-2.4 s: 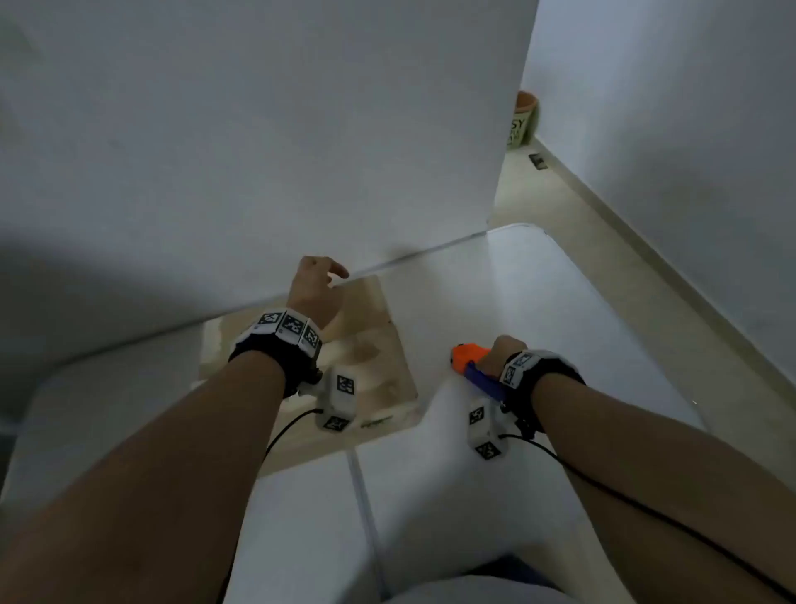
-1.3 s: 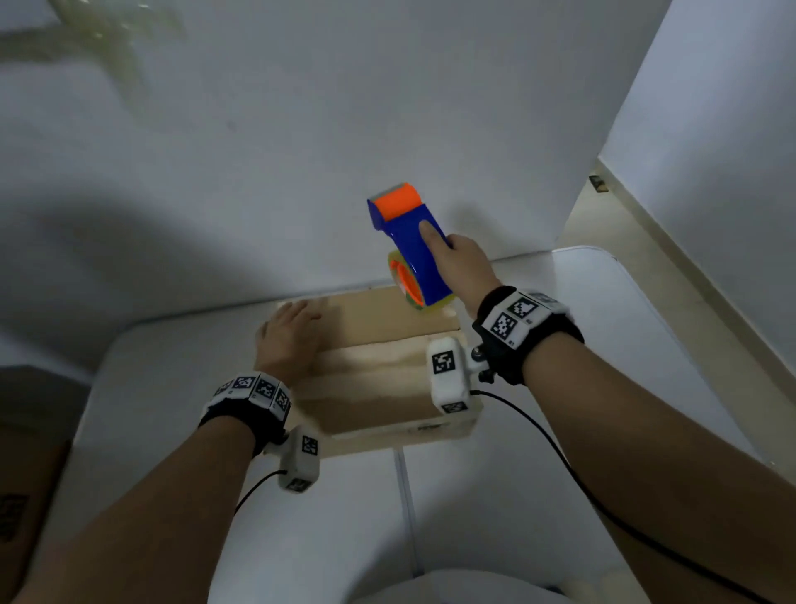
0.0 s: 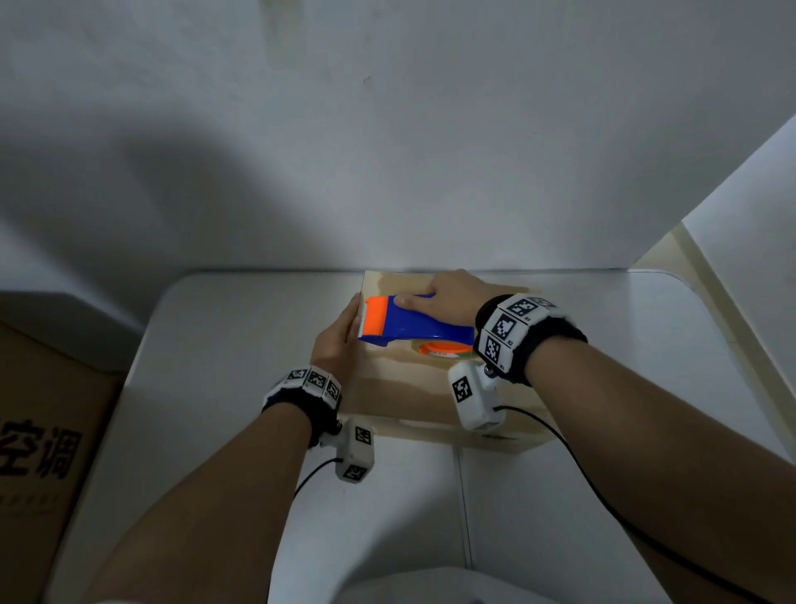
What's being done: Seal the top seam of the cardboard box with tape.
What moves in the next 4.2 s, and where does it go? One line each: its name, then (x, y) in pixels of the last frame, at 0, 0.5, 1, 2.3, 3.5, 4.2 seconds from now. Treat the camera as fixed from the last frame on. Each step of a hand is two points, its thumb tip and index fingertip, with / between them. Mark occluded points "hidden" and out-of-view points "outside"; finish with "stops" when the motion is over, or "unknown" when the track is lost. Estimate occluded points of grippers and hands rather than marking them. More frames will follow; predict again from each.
left hand: (356, 326)/(358, 298) (338, 292)/(348, 296) (368, 301)/(378, 313) (294, 302)/(297, 308) (328, 329)/(327, 334) (336, 317)/(349, 328)

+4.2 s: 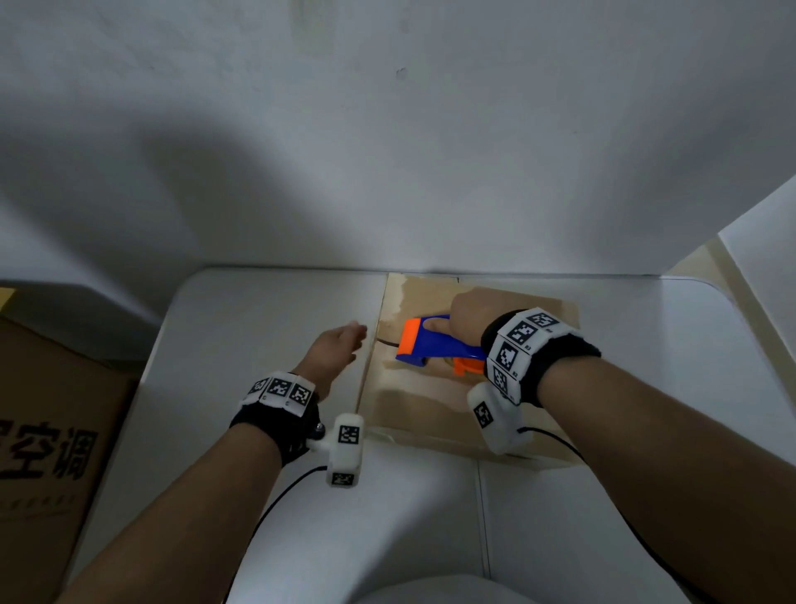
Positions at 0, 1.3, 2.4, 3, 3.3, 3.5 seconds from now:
brown cardboard box: (468, 371) (413, 337) (416, 338) (417, 333) stops
blue and orange tape dispenser: (440, 345) (411, 286) (425, 292) stops
left hand: (356, 324)/(368, 334) (354, 264)/(346, 275) (363, 351)/(367, 355) (428, 399)/(396, 339) (419, 414)/(425, 364) (416, 414)/(419, 367)
right hand: (425, 320)/(468, 330) (406, 280)/(404, 264) (503, 343)/(512, 324) (491, 352)/(504, 341) (484, 355)/(508, 336) (477, 364)/(505, 339)

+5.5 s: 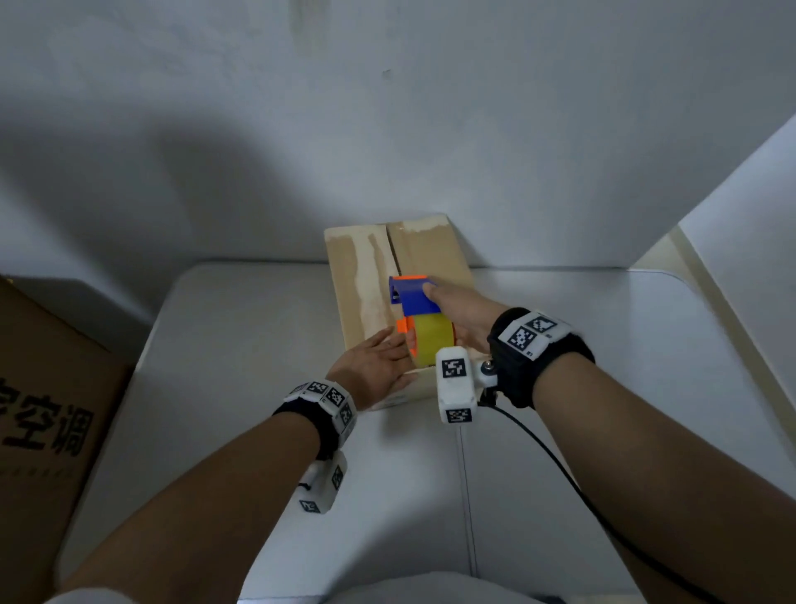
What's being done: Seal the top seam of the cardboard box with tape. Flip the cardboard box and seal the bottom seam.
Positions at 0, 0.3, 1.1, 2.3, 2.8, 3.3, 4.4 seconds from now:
blue and orange tape dispenser: (422, 316) (440, 356) (469, 444) (449, 450) (441, 417) (536, 398) (551, 366)
left hand: (409, 383)/(414, 369) (414, 379)/(425, 354) (415, 374)/(430, 342) (406, 391)/(395, 316) (442, 374)/(437, 324) (433, 378)/(435, 325) (399, 390)/(389, 321)
right hand: (420, 280)/(417, 309) (432, 338)/(429, 345) (469, 415)/(456, 442) (445, 429)/(448, 432) (441, 398)/(446, 393) (524, 388)/(529, 368) (422, 391)/(408, 393)

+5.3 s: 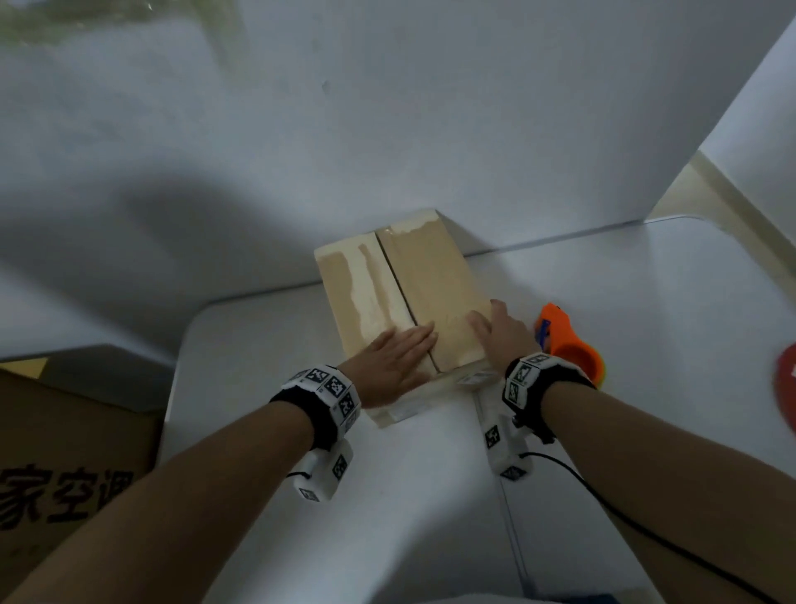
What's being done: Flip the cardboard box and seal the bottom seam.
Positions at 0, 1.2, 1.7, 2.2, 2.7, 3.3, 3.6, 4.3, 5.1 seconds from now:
blue and orange tape dispenser: (567, 345) (567, 345) (567, 345) (567, 345) (569, 339) (470, 311) (442, 373) (409, 407) (437, 400)
left hand: (426, 375)/(433, 334) (397, 270)/(387, 242) (443, 362)/(416, 313) (453, 381)/(432, 330) (452, 380)/(432, 330) (383, 312)/(390, 320) (354, 330)/(375, 353) (347, 369)/(350, 387) (354, 376)/(358, 389)
right hand: (472, 312)/(491, 305) (471, 315)/(487, 311) (476, 313)/(491, 309) (520, 319)/(518, 318) (546, 352)/(552, 327) (459, 280)/(476, 311) (422, 344)/(468, 359) (394, 380)/(436, 395) (413, 384)/(463, 379)

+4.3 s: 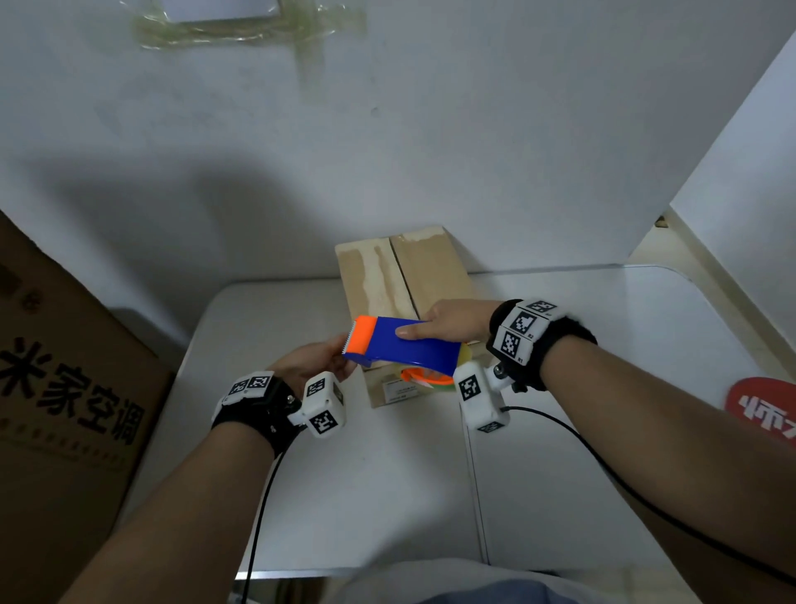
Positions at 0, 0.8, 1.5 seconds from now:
blue and orange tape dispenser: (405, 349) (430, 349) (470, 355)
left hand: (356, 329)/(356, 344) (361, 335)/(363, 344) (350, 368)/(341, 359)
right hand: (396, 330)/(428, 349) (411, 336)/(451, 341) (452, 339)/(489, 337)

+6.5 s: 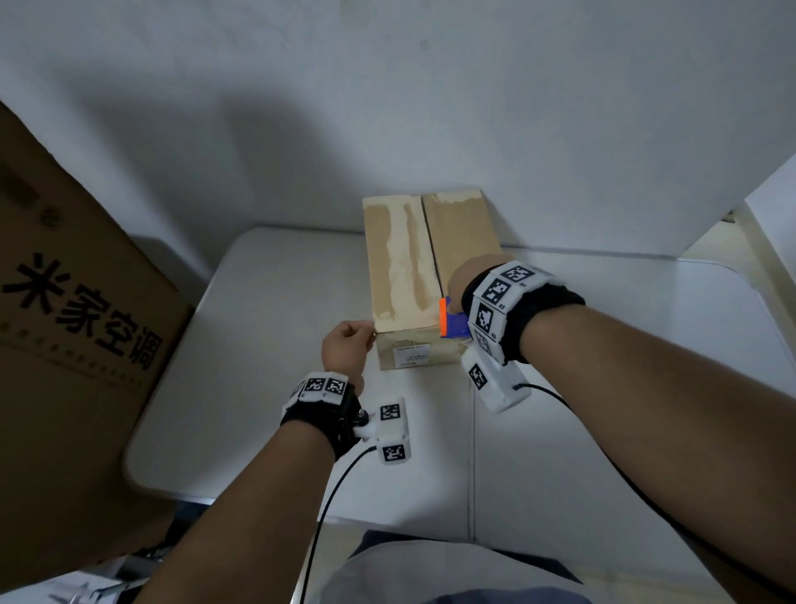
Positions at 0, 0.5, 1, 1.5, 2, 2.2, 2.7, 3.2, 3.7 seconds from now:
blue and orange tape dispenser: hidden hidden (427, 317) (436, 317) (442, 321) (460, 328) (545, 333) stops
left hand: (370, 328)/(372, 331) (379, 320)/(373, 311) (341, 304)/(340, 300) (345, 298)/(339, 288) (391, 315)/(389, 316) (390, 316)/(385, 319) (392, 320)/(387, 319) (435, 331)/(423, 314) (468, 337)/(462, 309)

